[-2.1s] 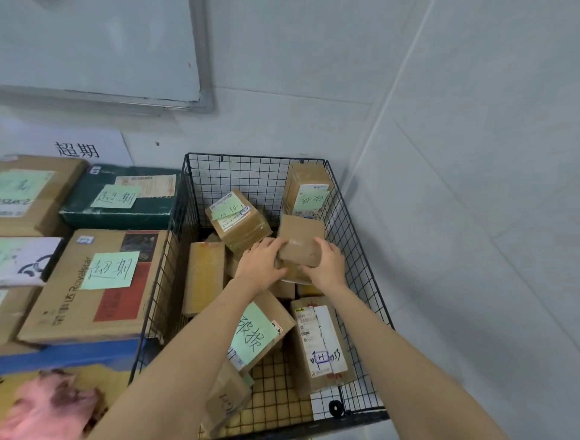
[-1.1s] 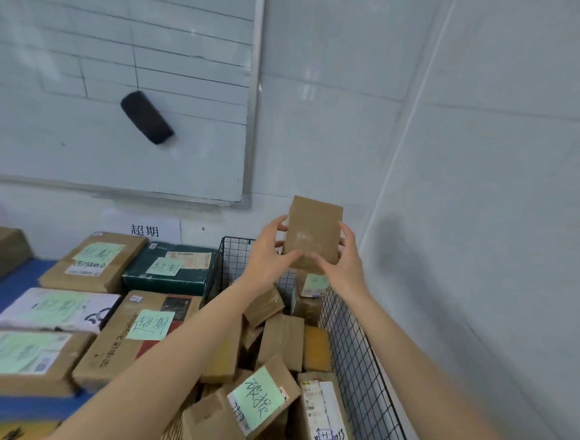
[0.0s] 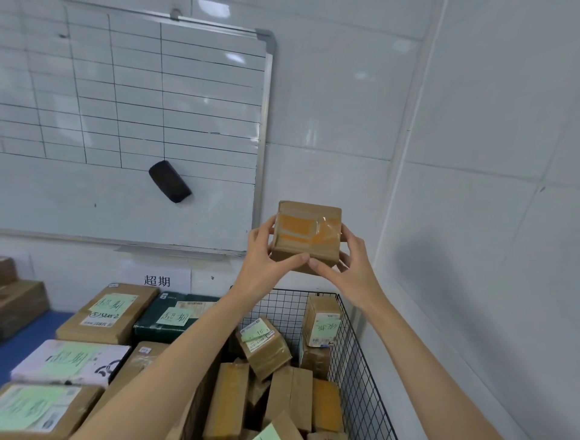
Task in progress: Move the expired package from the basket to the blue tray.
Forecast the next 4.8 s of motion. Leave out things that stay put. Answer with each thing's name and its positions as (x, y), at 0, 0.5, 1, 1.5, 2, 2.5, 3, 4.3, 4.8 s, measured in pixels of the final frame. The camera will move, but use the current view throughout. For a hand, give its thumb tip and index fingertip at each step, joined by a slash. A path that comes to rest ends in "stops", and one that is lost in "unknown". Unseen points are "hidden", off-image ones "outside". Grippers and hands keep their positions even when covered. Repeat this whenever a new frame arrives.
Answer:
small cardboard box with green 超期 note, marked 1786: (307, 235) (312, 230) (319, 221) (317, 228) (301, 240) (276, 219) (284, 220) (277, 225) (189, 236)
left hand: (306, 254)/(280, 214) (299, 254)/(281, 223) (303, 256)/(288, 213) (289, 257)/(285, 219) (291, 286)/(266, 205) (273, 254)/(234, 205) (261, 250)/(239, 219) (264, 273)/(231, 219) (183, 295)/(142, 237)
right hand: (307, 261)/(332, 220) (320, 252)/(339, 221) (311, 261)/(345, 213) (319, 267)/(345, 216) (307, 290)/(325, 221) (304, 262)/(329, 212) (292, 258)/(323, 205) (293, 256)/(330, 209) (212, 272)/(244, 213)

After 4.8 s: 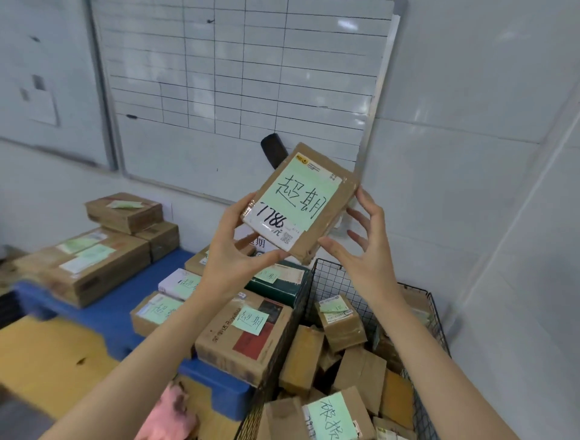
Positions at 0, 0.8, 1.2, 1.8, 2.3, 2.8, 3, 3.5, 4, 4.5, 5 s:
small cardboard box with green 超期 note, marked 1786: (300, 201) (222, 203) (212, 196) (236, 225) (267, 251) (271, 263) (274, 264) (294, 262) stops
left hand: (289, 252)/(261, 196) (201, 246)/(187, 201) (183, 214)/(191, 189) (214, 240)/(215, 214) (256, 255)/(254, 235) (263, 261)/(262, 249) (266, 264)/(266, 250) (287, 263)/(284, 249) (285, 261)/(283, 247) (265, 250)/(266, 230) (275, 259)/(277, 237)
right hand: (316, 237)/(352, 186) (227, 228)/(265, 185) (215, 217)/(246, 183) (239, 238)/(261, 212) (285, 258)/(301, 240) (294, 274)/(311, 256) (295, 276)/(312, 258) (305, 282)/(322, 264) (307, 284)/(324, 265) (300, 279)/(320, 257) (324, 297)/(347, 273)

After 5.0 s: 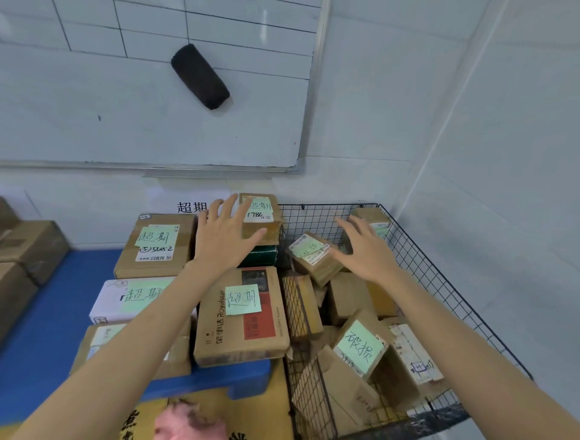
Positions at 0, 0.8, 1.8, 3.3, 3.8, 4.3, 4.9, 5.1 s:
small cardboard box with green 破损 note and blue barcode label: (373, 222) (373, 222) (367, 229) (412, 162) (425, 145) (421, 119) (421, 141) (424, 132)
left hand: (264, 226)/(247, 199) (361, 240)/(343, 211) (370, 229)/(358, 209) (419, 171)/(400, 130) (431, 170)/(416, 121) (430, 147)/(400, 106) (428, 173)/(419, 107) (431, 173)/(403, 116)
right hand: (327, 247)/(338, 214) (397, 256)/(400, 225) (378, 236)/(375, 214) (429, 171)/(440, 134) (446, 164)/(461, 110) (454, 141)/(471, 101) (458, 140)/(480, 91) (466, 131)/(496, 81)

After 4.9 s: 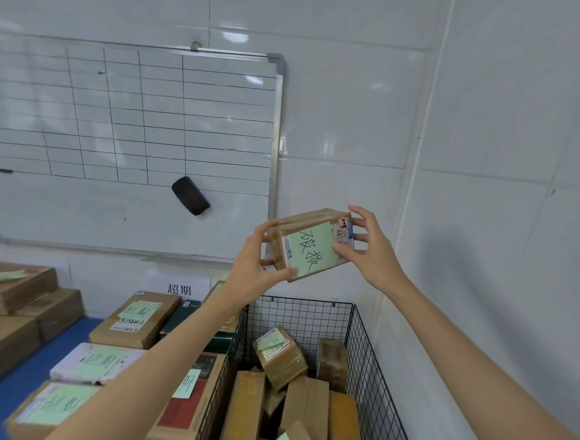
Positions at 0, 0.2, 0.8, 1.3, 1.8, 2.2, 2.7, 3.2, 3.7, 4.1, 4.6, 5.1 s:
small cardboard box with green 破损 note and blue barcode label: (310, 243) (307, 236) (292, 230) (238, 260) (124, 268) outside outside outside (9, 270) (38, 285) (32, 283) (30, 284)
left hand: (298, 268)/(279, 219) (296, 267)/(271, 224) (280, 263)/(258, 249) (234, 297)/(212, 266) (121, 306)/(96, 277) outside outside outside outside outside outside (2, 274)/(22, 260)
right hand: (334, 244)/(349, 207) (331, 237)/(354, 201) (314, 226)/(340, 197) (251, 269)/(270, 225) (145, 283)/(162, 244) outside outside outside (32, 285)/(49, 270) (48, 292)/(71, 282) (43, 288)/(64, 280) (50, 280)/(73, 267)

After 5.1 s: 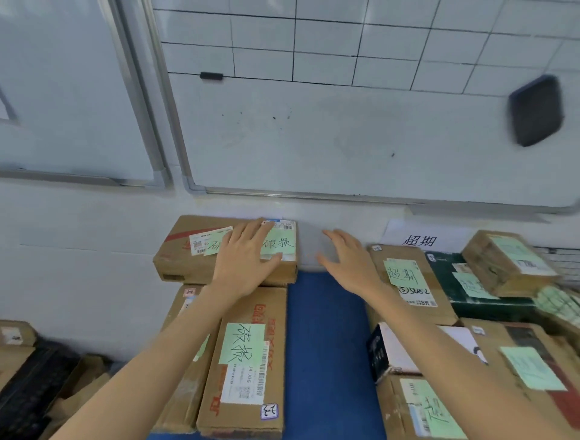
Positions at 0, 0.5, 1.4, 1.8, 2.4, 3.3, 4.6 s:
left hand: (279, 252)/(270, 224) (435, 272)/(415, 236) outside outside outside outside outside
right hand: (318, 250)/(326, 227) (472, 279)/(488, 243) outside outside outside outside outside

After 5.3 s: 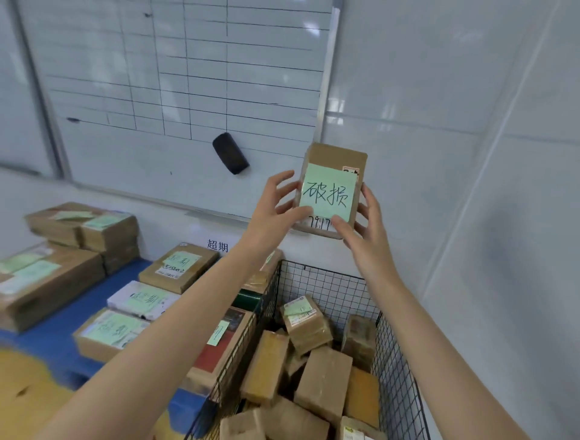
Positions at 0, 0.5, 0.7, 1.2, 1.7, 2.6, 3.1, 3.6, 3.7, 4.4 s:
small cardboard box with green 破损 note, marked 7919: (330, 191) (224, 182) (147, 178) outside outside (29, 237) (41, 242) (38, 240) (39, 241) (27, 245)
left hand: (308, 208)/(295, 174) (211, 214)/(195, 176) (140, 211)/(121, 171) outside outside outside/(2, 221) (8, 238)/(29, 223) (8, 239)/(34, 226) stops
right hand: (331, 214)/(362, 181) (235, 209)/(255, 178) (168, 209)/(190, 171) outside outside (47, 242)/(66, 231) (54, 246)/(82, 238) (40, 259)/(71, 238) (43, 260)/(70, 240) (35, 266)/(54, 246)

